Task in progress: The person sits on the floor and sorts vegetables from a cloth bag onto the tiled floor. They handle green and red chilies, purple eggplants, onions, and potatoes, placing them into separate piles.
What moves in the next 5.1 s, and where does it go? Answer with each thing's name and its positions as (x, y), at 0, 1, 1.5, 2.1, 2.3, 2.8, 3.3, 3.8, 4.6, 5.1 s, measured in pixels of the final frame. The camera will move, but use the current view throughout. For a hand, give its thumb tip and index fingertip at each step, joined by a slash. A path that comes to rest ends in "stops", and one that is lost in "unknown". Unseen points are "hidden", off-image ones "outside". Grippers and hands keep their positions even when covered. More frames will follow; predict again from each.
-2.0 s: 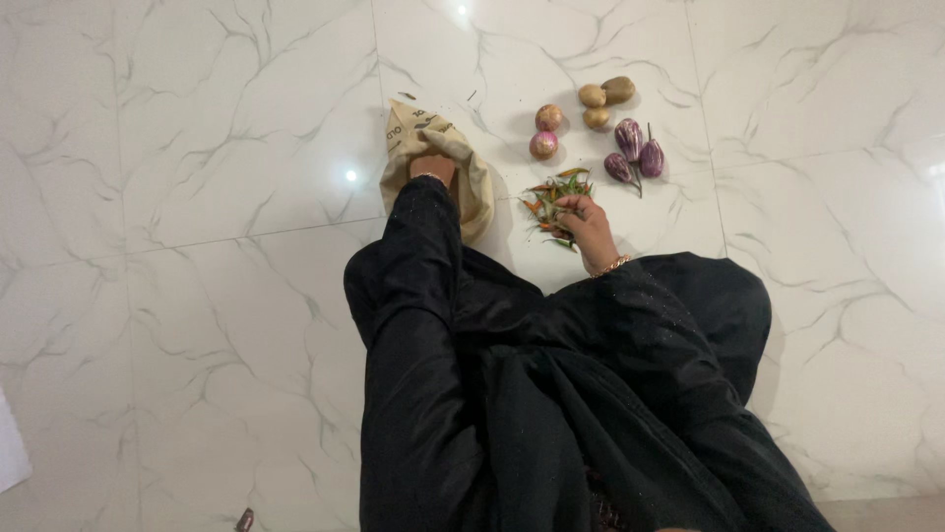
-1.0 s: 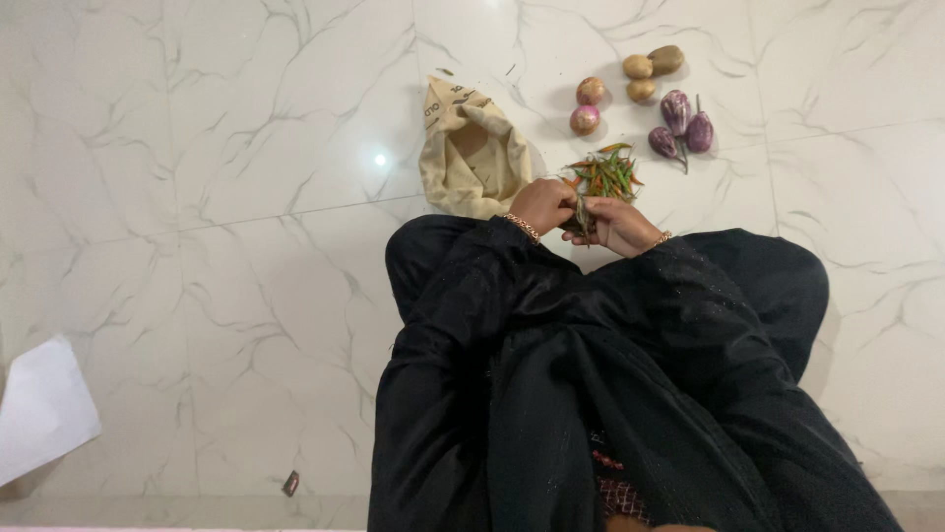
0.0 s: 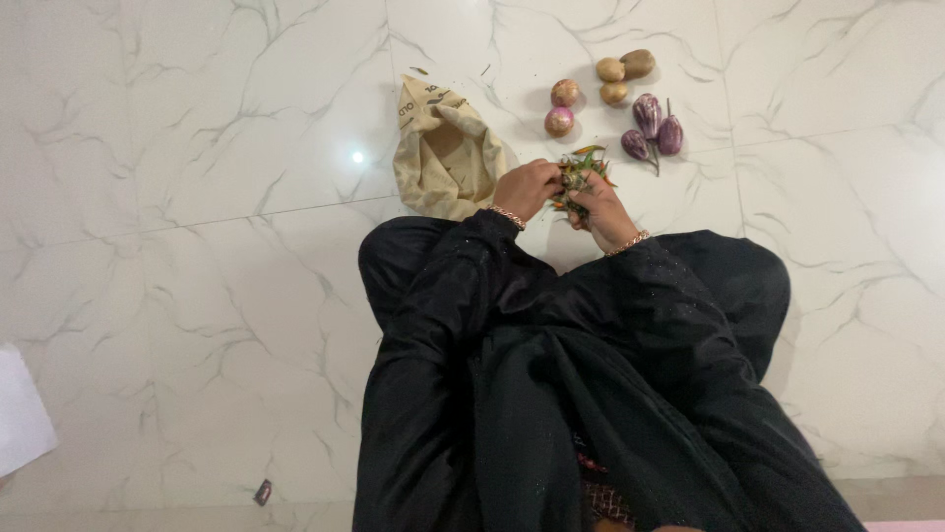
beige cloth bag: (447, 152) (447, 152) (448, 151) (457, 152) (450, 155) (451, 142) (471, 168) (465, 169) (458, 155) (466, 149)
bunch of dark green leaves and stems: (574, 192) (642, 168) (637, 169) (631, 165) (629, 172) (579, 214) (549, 241) (547, 244) (544, 250) (546, 239)
left hand: (560, 186)/(557, 181) (541, 152)/(546, 136) (478, 169)/(476, 162) (484, 178)/(480, 169) (478, 169)/(472, 160) (465, 163)/(469, 154) (465, 166)/(477, 154) (449, 165)/(451, 152) (456, 178)/(455, 165) (433, 152)/(423, 140)
right hand: (572, 192)/(569, 181) (648, 171)/(646, 155) (644, 171)/(641, 154) (638, 166)/(636, 153) (636, 171)/(634, 157) (582, 211)/(578, 202) (557, 241)/(541, 232) (551, 258)/(539, 252) (546, 252)/(541, 248) (553, 238)/(548, 232)

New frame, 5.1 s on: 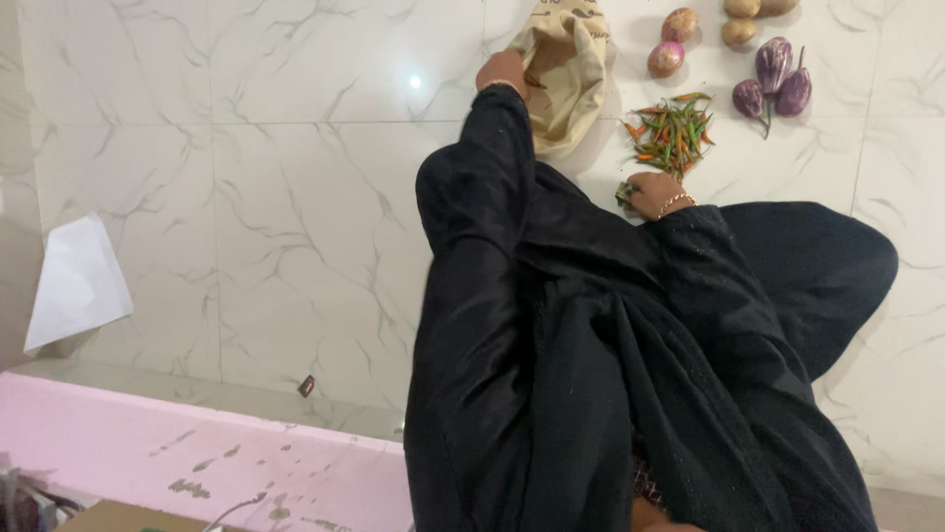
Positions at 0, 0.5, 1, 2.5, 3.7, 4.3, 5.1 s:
beige cloth bag: (561, 74) (533, 63) (525, 54) (510, 69) stops
bunch of dark green leaves and stems: (626, 194) (622, 184) (621, 189) (649, 182) (647, 160) (645, 162) (656, 156)
left hand: (521, 71)/(513, 55) (525, 78)/(524, 78) (531, 60)/(536, 48) (629, 163)/(642, 160) (631, 171)/(644, 166) (633, 173)/(646, 166) (629, 177)/(648, 153)
right hand: (634, 193)/(630, 185) (632, 185)/(625, 179) (631, 191)/(627, 183) (644, 192)/(650, 175) (640, 164)/(645, 151) (647, 159)/(652, 146) (655, 155)/(661, 143)

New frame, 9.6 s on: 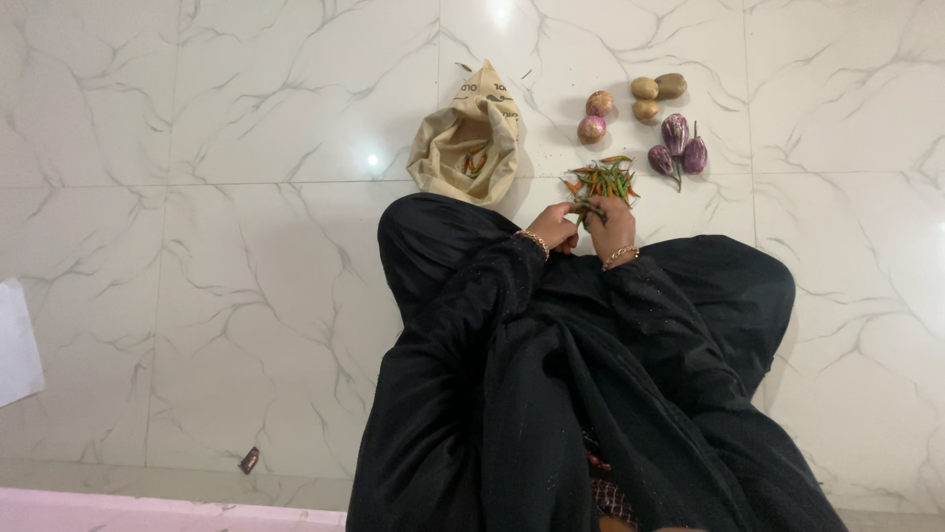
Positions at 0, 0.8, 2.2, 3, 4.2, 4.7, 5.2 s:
bunch of dark green leaves and stems: (589, 211) (587, 216) (621, 213) (618, 209) (616, 209) (608, 206) (596, 214)
left hand: (573, 229)/(583, 210) (576, 227)/(587, 212) (587, 232)/(592, 235) (583, 183)/(580, 184) (477, 154)/(477, 150) (478, 132)/(474, 134) (583, 223)/(580, 218)
right hand: (590, 216)/(589, 202) (586, 219)/(587, 208) (629, 203)/(624, 203) (611, 207)/(618, 201) (609, 207)/(614, 201) (603, 204)/(605, 199) (611, 199)/(597, 203)

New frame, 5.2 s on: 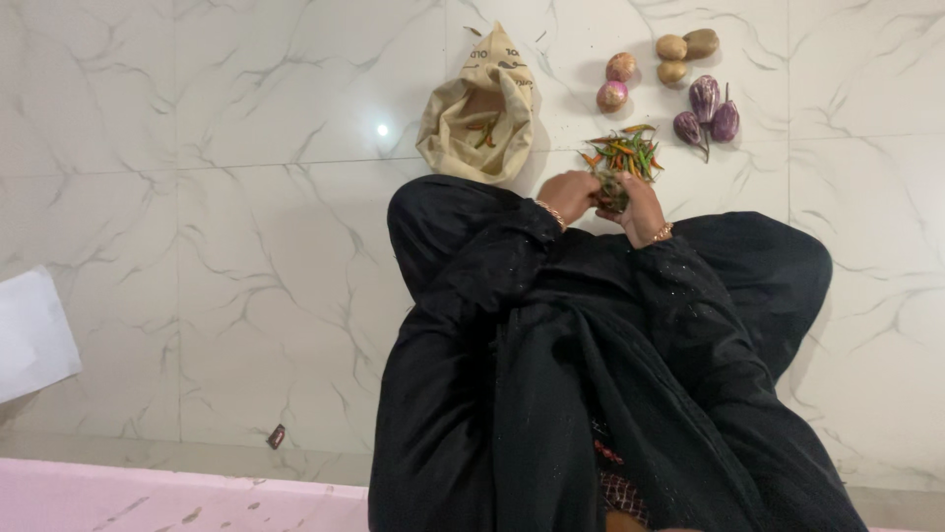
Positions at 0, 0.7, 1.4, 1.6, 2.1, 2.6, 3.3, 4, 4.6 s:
bunch of dark green leaves and stems: (610, 192) (603, 199) (611, 200) (613, 197) (653, 189) (644, 195) (621, 196) (602, 192) (601, 189)
left hand: (595, 202)/(593, 196) (588, 191)/(587, 188) (596, 186)/(589, 183) (592, 172)/(587, 172) (596, 158)/(592, 134) (480, 129)/(472, 122) (498, 111)/(492, 107) (590, 189)/(590, 187) (590, 183)/(599, 181)
right hand: (626, 176)/(611, 180) (606, 185)/(600, 189) (603, 192)/(605, 190) (608, 191)/(610, 190) (659, 181)/(659, 174) (649, 182)/(653, 177) (622, 183)/(624, 179) (608, 185)/(604, 175) (600, 190)/(602, 178)

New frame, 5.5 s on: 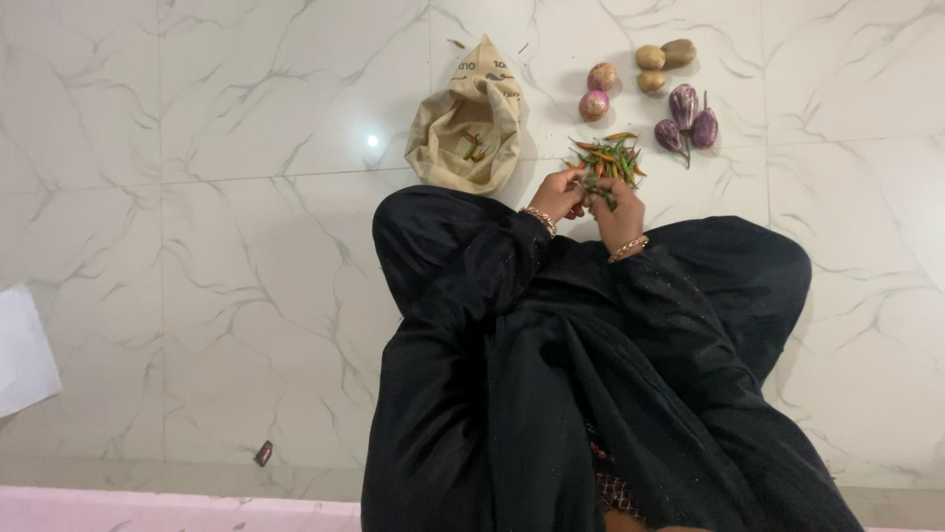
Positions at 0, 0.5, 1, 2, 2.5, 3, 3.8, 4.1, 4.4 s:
beige cloth bag: (467, 123) (467, 123) (467, 123) (467, 123) (467, 123) (470, 129) (484, 133) (488, 128) (491, 129)
bunch of dark green leaves and stems: (598, 191) (596, 189) (591, 196) (592, 190) (644, 178) (575, 240) (578, 191) stops
left hand: (583, 191)/(592, 177) (583, 189)/(589, 167) (582, 195)/(591, 190) (591, 204)/(594, 183) (583, 175)/(591, 153) (466, 125)/(464, 126) (475, 130)/(472, 121) (482, 120)/(470, 113) (477, 121)/(469, 109)
right hand: (595, 198)/(596, 187) (595, 195)/(596, 185) (591, 200)/(591, 186) (597, 192)/(598, 179) (635, 174)/(638, 168) (581, 242)/(578, 236) (579, 196)/(578, 189) stops

